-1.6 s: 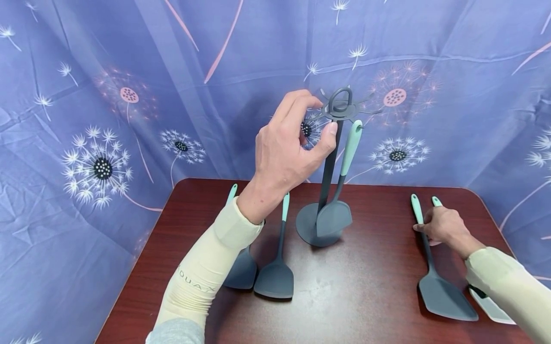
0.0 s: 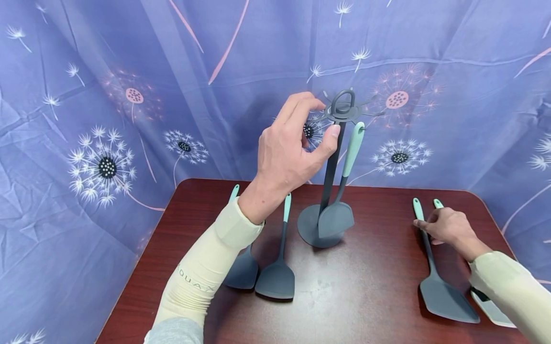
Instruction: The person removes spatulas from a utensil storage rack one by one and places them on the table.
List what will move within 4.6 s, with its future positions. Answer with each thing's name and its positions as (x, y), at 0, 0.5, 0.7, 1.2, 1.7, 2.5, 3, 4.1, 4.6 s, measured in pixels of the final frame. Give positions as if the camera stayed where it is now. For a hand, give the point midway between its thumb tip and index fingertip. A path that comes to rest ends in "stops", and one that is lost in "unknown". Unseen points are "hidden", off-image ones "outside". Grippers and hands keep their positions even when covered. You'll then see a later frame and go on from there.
right hand: (426, 227) (428, 214) (422, 211) (409, 206) (401, 206) (394, 207) (385, 201) (358, 177) (354, 172)

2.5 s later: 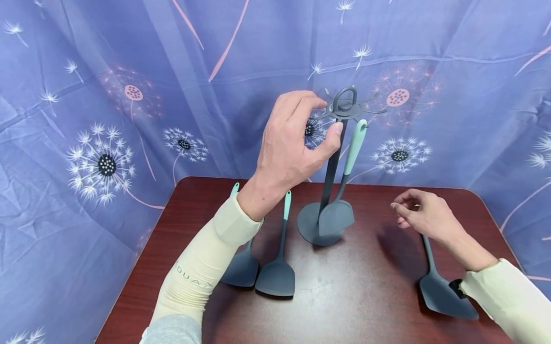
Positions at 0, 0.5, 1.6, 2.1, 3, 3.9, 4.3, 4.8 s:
right hand: (394, 205) (386, 199) (359, 175) (355, 170) (352, 167) (354, 166) (355, 165) (359, 166)

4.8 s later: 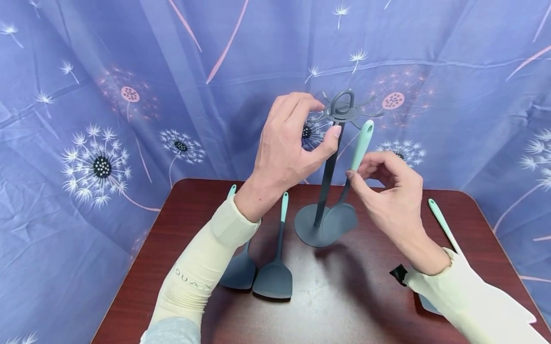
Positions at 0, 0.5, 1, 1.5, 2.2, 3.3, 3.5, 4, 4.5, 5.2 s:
gray spatula with mint handle: (344, 191) (349, 192) (359, 203) (366, 209) (380, 221) (386, 235) (386, 237) (386, 242) (384, 245) (385, 250)
right hand: (356, 168) (363, 169) (375, 176) (381, 178) (392, 186) (392, 202) (391, 204) (387, 208) (385, 211) (386, 218)

